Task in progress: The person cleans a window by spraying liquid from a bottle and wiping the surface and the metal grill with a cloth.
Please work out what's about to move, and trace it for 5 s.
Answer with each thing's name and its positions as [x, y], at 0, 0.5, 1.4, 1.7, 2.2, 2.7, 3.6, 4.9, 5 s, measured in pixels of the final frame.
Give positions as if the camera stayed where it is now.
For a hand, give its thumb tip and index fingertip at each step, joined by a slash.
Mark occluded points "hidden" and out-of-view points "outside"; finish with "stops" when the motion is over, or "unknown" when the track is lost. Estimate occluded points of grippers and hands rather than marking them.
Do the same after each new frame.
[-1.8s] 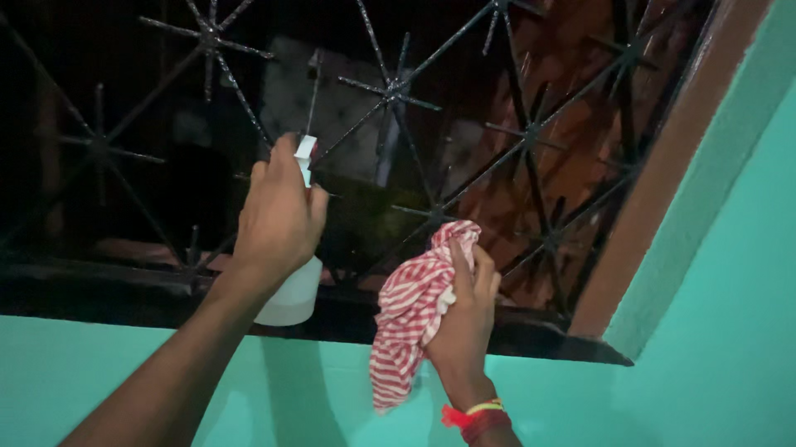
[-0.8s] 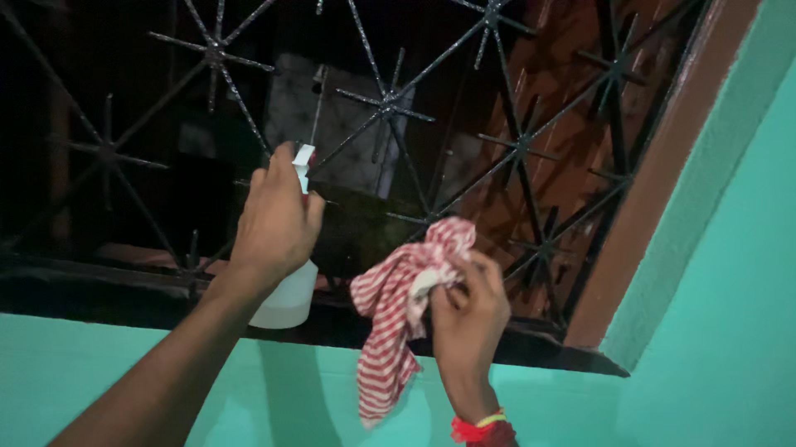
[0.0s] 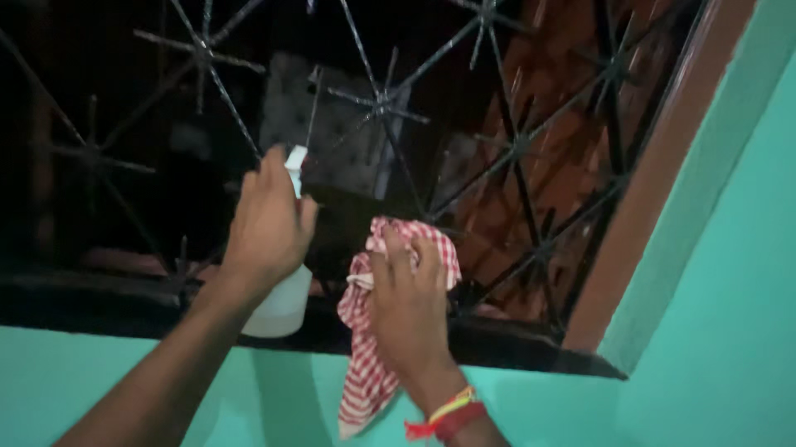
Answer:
white translucent spray bottle: [281, 258] [282, 258] [289, 260] stops
red and white checked cloth: [379, 310] [381, 310] [412, 319] [418, 312] [433, 306] [411, 310] [407, 327] [390, 319] [387, 328]
right hand: [383, 284]/[375, 243] [388, 282]/[378, 246] [436, 278]/[468, 246] [453, 268]/[477, 254] [468, 279]/[500, 265] [423, 286]/[444, 266] [424, 292]/[434, 267] [408, 289]/[407, 252] [408, 302]/[407, 266]

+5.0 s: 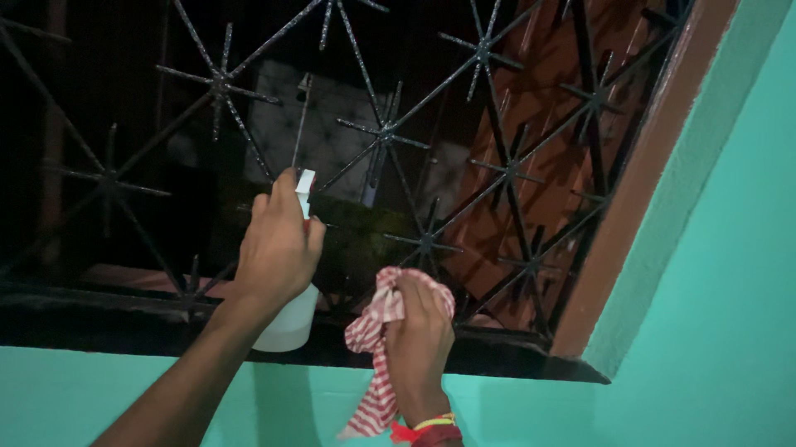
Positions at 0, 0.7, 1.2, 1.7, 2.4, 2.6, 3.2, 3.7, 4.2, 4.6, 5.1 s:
red and white checked cloth: [382, 338] [365, 340] [412, 287] [419, 298] [414, 244] [391, 253] [399, 289] [456, 256] [473, 265] [412, 317] [397, 321]
left hand: [315, 223]/[286, 174] [313, 229]/[287, 180] [315, 230]/[286, 181] [317, 227]/[289, 178] [325, 229]/[299, 178] [325, 229]/[302, 179] [324, 229]/[300, 181] [325, 227]/[296, 178] stops
right hand: [402, 312]/[400, 277] [378, 317]/[365, 281] [438, 268]/[448, 213] [460, 267]/[458, 227] [450, 227]/[441, 175] [409, 223]/[392, 189] [416, 251]/[412, 216] [457, 223]/[472, 191] [498, 239]/[514, 220] [437, 279]/[436, 243] [425, 271]/[397, 230]

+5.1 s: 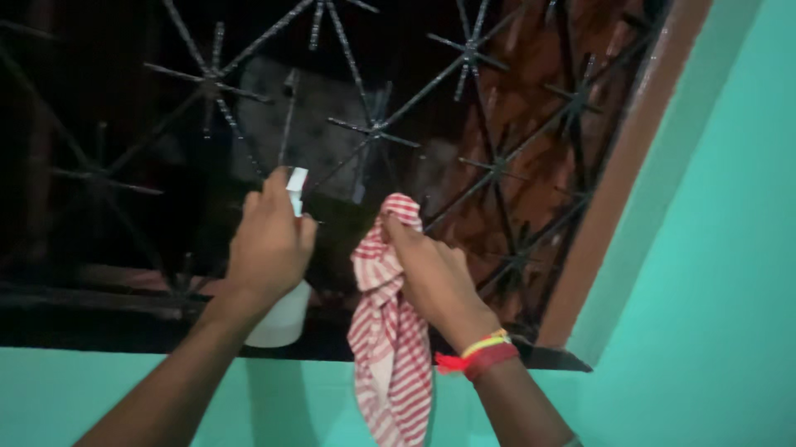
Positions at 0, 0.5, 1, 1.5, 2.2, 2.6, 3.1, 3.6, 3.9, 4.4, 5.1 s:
red and white checked cloth: [389, 313] [389, 337] [373, 332] [377, 308] [420, 297] [409, 322] [406, 332] [400, 339] [397, 326] [402, 333] [390, 339]
right hand: [416, 264]/[389, 224] [403, 298]/[426, 255] [399, 267]/[387, 237] [423, 258]/[414, 214] [431, 240]/[459, 204] [442, 275]/[436, 227] [411, 297]/[445, 249] [438, 317]/[432, 264] [423, 307]/[416, 256] [428, 313]/[434, 246] [428, 323]/[414, 251]

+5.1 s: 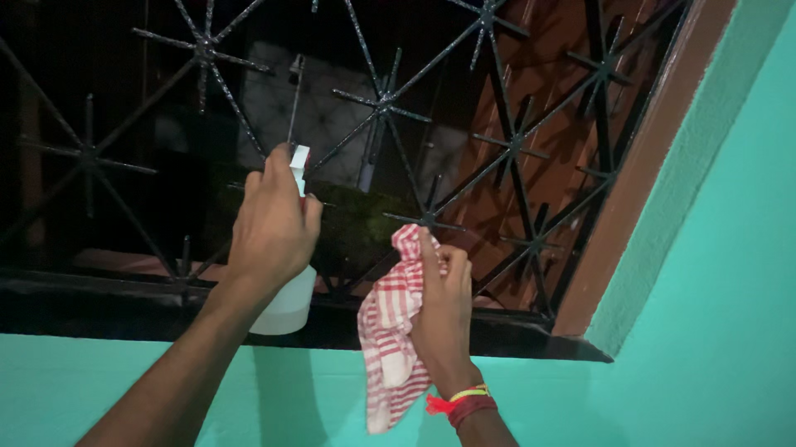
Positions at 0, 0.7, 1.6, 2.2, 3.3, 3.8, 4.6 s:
red and white checked cloth: [396, 323] [390, 331] [406, 289] [391, 302] [367, 329] [343, 337] [390, 352]
left hand: [310, 201]/[281, 154] [311, 201]/[284, 149] [309, 199]/[280, 146] [311, 199]/[281, 146] [313, 204]/[290, 148] [316, 213]/[297, 155] [315, 210]/[294, 153]
right hand: [434, 307]/[420, 234] [420, 310]/[397, 263] [428, 283]/[408, 235] [397, 283]/[367, 258] [376, 319]/[353, 273] [361, 328]/[355, 271] [419, 328]/[419, 312]

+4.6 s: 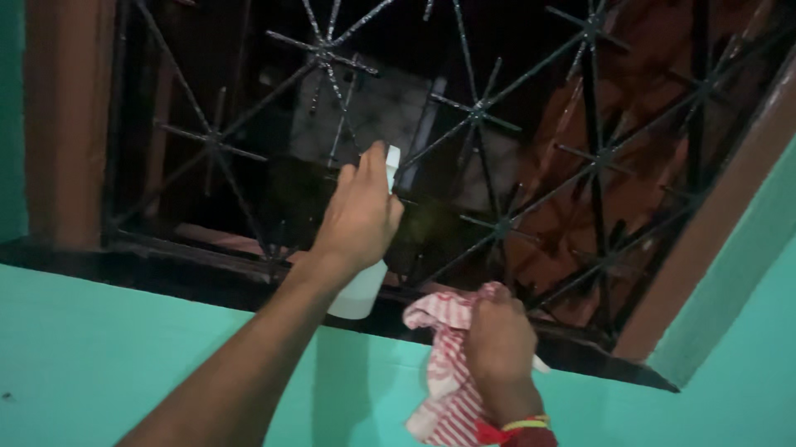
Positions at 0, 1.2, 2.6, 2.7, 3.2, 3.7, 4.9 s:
red and white checked cloth: [450, 350] [431, 338] [406, 334] [411, 336] [408, 336] [389, 333] [391, 335]
right hand: [483, 330]/[482, 313] [454, 327]/[439, 289] [432, 324]/[433, 282] [427, 312]/[441, 268] [416, 307]/[431, 265] [423, 313]/[411, 261] [421, 299]/[416, 260]

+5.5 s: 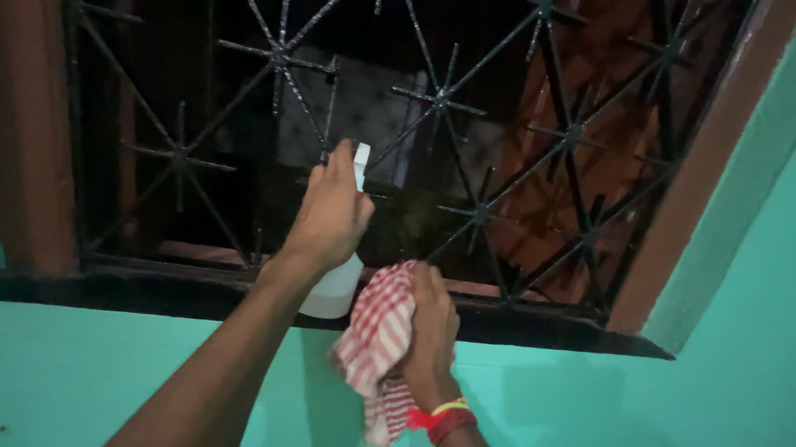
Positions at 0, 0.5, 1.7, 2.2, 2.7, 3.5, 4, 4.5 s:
red and white checked cloth: [382, 338] [382, 334] [400, 333] [400, 330] [382, 329] [373, 342] [396, 342] [390, 324]
right hand: [405, 288]/[407, 269] [407, 283]/[409, 261] [421, 316]/[398, 266] [423, 347]/[411, 279] [406, 324]/[383, 272] [379, 344]/[370, 288] [423, 348]/[403, 300] [396, 297]/[374, 245]

